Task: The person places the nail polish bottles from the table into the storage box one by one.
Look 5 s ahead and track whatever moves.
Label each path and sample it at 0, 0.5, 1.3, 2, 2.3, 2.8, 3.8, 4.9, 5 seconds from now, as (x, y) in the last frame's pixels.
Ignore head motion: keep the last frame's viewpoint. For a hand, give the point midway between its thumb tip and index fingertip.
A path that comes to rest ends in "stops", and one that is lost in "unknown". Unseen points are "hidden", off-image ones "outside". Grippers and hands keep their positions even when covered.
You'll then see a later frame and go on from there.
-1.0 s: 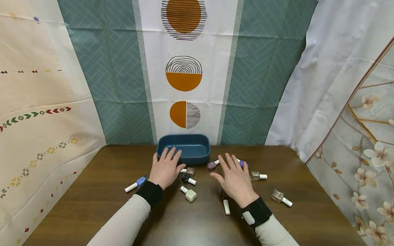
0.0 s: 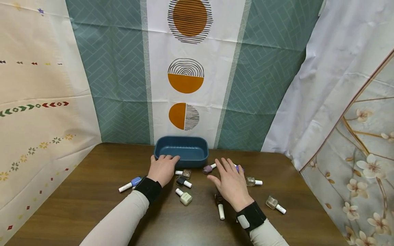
dark teal storage box: (182, 152) (185, 152) (191, 154) (193, 154) stops
left hand: (174, 161) (180, 163) (188, 165) (189, 166) (189, 166) (190, 165) (172, 165) (145, 171) (143, 171)
right hand: (211, 169) (205, 165) (203, 164) (205, 165) stops

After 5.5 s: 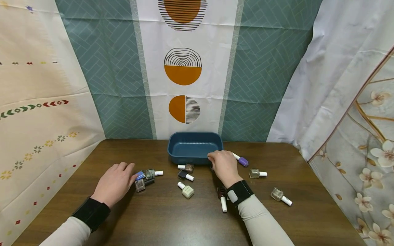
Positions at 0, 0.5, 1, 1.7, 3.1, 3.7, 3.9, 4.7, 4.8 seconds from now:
light blue nail polish bottle with white cap: (138, 176) (138, 176) (135, 178) (135, 178) (139, 169) (148, 164) (152, 161) (169, 152) (170, 151)
left hand: (133, 171) (127, 181) (126, 184) (127, 183) (130, 175) (139, 169) (143, 166) (160, 157) (161, 155)

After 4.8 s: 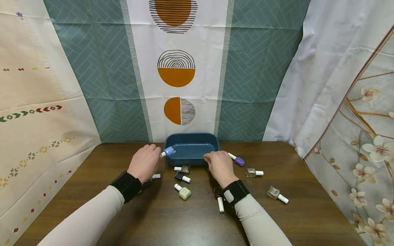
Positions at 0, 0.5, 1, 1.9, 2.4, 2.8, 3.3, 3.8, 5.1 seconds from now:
light blue nail polish bottle with white cap: (166, 153) (173, 149) (179, 148) (182, 152) (181, 152) (181, 154) stops
left hand: (157, 157) (165, 152) (171, 152) (173, 154) (173, 154) (173, 155) (174, 155) (173, 155) (176, 153)

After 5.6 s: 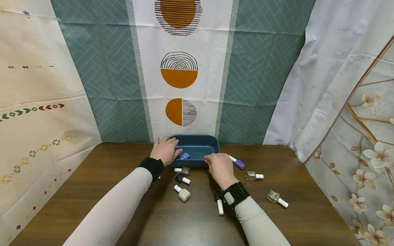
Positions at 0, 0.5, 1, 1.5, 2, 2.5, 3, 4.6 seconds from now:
left hand: (178, 146) (176, 145) (169, 150) (161, 157) (155, 166) (150, 173) (144, 181) (137, 190)

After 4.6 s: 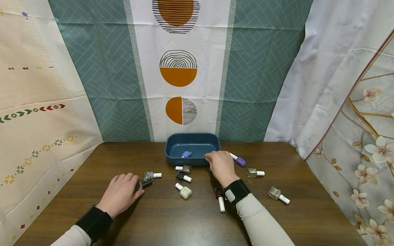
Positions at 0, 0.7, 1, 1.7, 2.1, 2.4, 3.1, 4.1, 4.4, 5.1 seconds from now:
gray nail polish bottle with black cap: (142, 185) (142, 185) (142, 185) (145, 181) (149, 177) (152, 174) (160, 167) (174, 154) (177, 151) (181, 147)
left hand: (139, 188) (138, 189) (138, 190) (142, 186) (146, 181) (148, 178) (156, 171) (169, 157) (172, 154) (176, 149)

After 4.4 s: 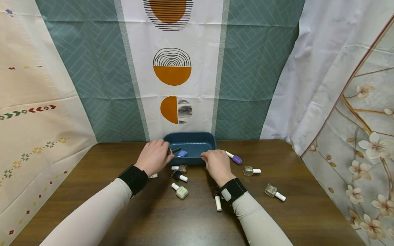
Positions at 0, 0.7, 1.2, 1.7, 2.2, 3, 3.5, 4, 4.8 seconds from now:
gray nail polish bottle with black cap: (172, 151) (177, 146) (179, 145) (183, 146) (183, 146) (183, 148) (182, 149) (182, 149) hidden
left hand: (167, 155) (172, 149) (175, 148) (178, 148) (179, 148) (178, 150) (178, 152) (177, 154) (178, 146)

